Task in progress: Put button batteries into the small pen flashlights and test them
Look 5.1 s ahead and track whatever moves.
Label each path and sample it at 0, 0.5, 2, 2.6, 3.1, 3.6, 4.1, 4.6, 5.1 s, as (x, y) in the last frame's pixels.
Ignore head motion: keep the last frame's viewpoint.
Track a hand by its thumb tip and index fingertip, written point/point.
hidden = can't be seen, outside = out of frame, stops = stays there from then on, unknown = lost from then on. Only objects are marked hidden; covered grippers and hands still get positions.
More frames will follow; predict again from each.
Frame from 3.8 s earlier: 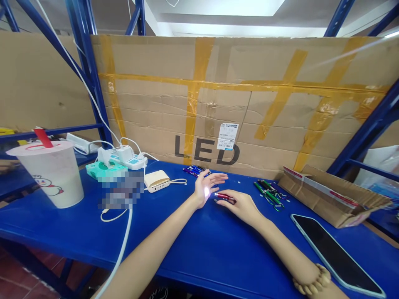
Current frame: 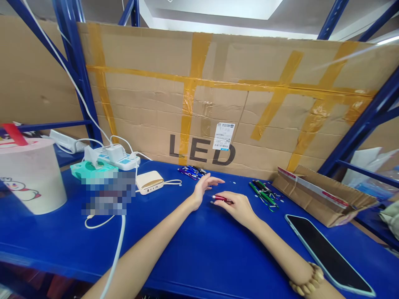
red pen flashlight: (223, 199) (224, 199) (228, 197) (227, 200) (226, 202) (223, 206) (222, 202) (223, 199) (235, 192)
left hand: (209, 172)/(225, 181) (207, 171)/(224, 181) (207, 174)/(221, 178) (204, 171)/(218, 178) (204, 170)/(218, 178) (207, 172)/(222, 182) (205, 171)/(220, 180) (209, 173)/(225, 183) (196, 170)/(203, 172)
right hand: (215, 201)/(213, 199) (216, 201)/(213, 198) (221, 201)/(217, 193) (222, 202)/(216, 195) (218, 205)/(216, 198) (215, 209)/(212, 202) (216, 204)/(210, 196) (218, 202)/(214, 200) (231, 189)/(230, 183)

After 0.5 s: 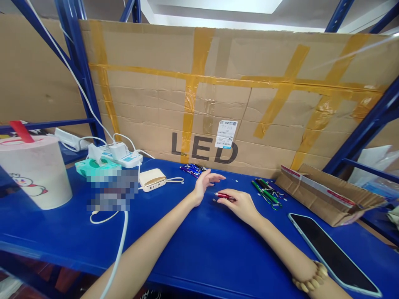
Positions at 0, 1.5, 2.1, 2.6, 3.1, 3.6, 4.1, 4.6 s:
red pen flashlight: (226, 197) (229, 194) (228, 197) (228, 199) (224, 203) (223, 199) (225, 197) (236, 189)
left hand: (209, 169)/(226, 178) (209, 172)/(222, 176) (205, 169)/(219, 175) (205, 168)/(220, 176) (209, 170)/(223, 179) (207, 169)/(221, 177) (211, 170)/(227, 181) (197, 167)/(205, 170)
right hand: (217, 199)/(215, 196) (223, 199)/(218, 190) (223, 199)/(218, 193) (219, 203)/(217, 195) (216, 206)/(213, 200) (218, 202)/(212, 194) (219, 200)/(216, 197) (233, 187)/(231, 181)

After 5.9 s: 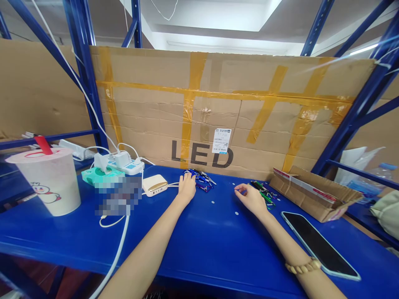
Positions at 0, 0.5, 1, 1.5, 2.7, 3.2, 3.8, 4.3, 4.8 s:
purple pen flashlight: hidden (213, 188) (220, 184) (226, 192) (225, 194) (223, 197) stops
left hand: (194, 182)/(196, 178) (213, 183)/(213, 183) (221, 178)/(220, 179) (214, 175)/(219, 181) (204, 169)/(218, 172) (206, 170)/(220, 177) (204, 170)/(217, 177) (205, 171)/(219, 177) (207, 172)/(220, 179)
right hand: (237, 191)/(235, 191) (226, 194)/(223, 187) (221, 190)/(217, 187) (220, 191)/(215, 192) (219, 195)/(215, 192) (216, 200)/(214, 197) (216, 198)/(212, 194) (215, 201)/(213, 196) (215, 202)/(213, 198)

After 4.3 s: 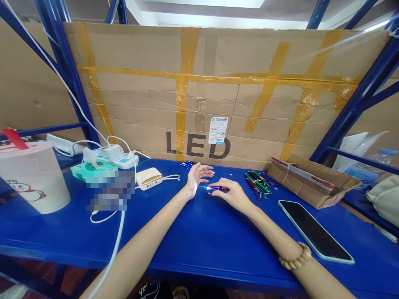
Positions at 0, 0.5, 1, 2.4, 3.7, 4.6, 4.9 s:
purple pen flashlight: (217, 189) (218, 190) (215, 190) (215, 190) (233, 183) hidden hidden
left hand: (200, 162)/(214, 168) (201, 163)/(216, 170) (200, 162)/(214, 169) (199, 162)/(214, 168) (200, 176)/(201, 173) (202, 178)/(203, 175) (200, 177)/(206, 177)
right hand: (210, 192)/(208, 187) (210, 193)/(209, 189) (210, 193)/(206, 189) (209, 195)/(206, 188) (234, 185)/(230, 185) (240, 180)/(237, 180) (238, 182)/(233, 180)

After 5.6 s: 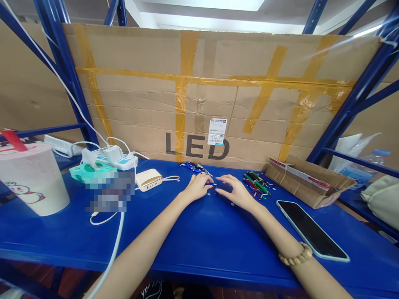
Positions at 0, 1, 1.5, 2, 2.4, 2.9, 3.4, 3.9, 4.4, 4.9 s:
blue pen flashlight: (210, 184) (217, 183) (216, 186) (216, 188) (217, 193) (217, 192) (219, 190) (217, 191) stops
left hand: (213, 185)/(213, 184) (213, 174)/(214, 175) (220, 177)/(219, 177) (205, 166)/(209, 169) (204, 165)/(214, 171) (210, 173)/(217, 178) (209, 173)/(216, 179) (205, 170)/(214, 175) stops
right hand: (219, 188)/(216, 181) (214, 187)/(207, 180) (214, 188)/(218, 199) (215, 185)/(222, 198) (211, 195)/(215, 201) (211, 194)/(221, 201) (211, 192)/(222, 199) (211, 195)/(218, 199) (210, 196)/(223, 201) (211, 195)/(217, 199)

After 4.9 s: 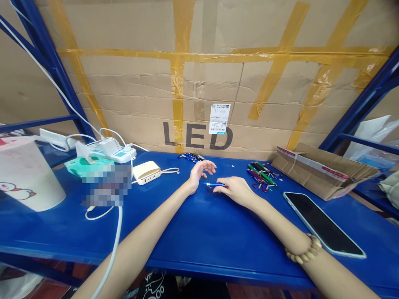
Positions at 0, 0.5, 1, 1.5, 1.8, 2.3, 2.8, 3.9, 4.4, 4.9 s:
blue pen flashlight: (216, 184) (218, 186) (217, 186) (218, 183) (217, 187) (219, 183) (238, 175) (253, 175) stops
left hand: (206, 161)/(216, 168) (206, 161)/(216, 168) (206, 162)/(217, 169) (208, 164)/(217, 170) (207, 162)/(216, 169) (204, 160)/(218, 165) (202, 169)/(202, 164) (215, 178)/(219, 172) (213, 178)/(217, 173) (209, 177)/(212, 170)
right hand: (212, 188)/(218, 191) (210, 190)/(224, 194) (212, 187)/(213, 189) (212, 186)/(217, 190) (211, 187)/(215, 191) (213, 184)/(219, 190) (238, 177)/(240, 175) (227, 174)/(225, 173) (223, 177)/(219, 173) (220, 181)/(216, 177)

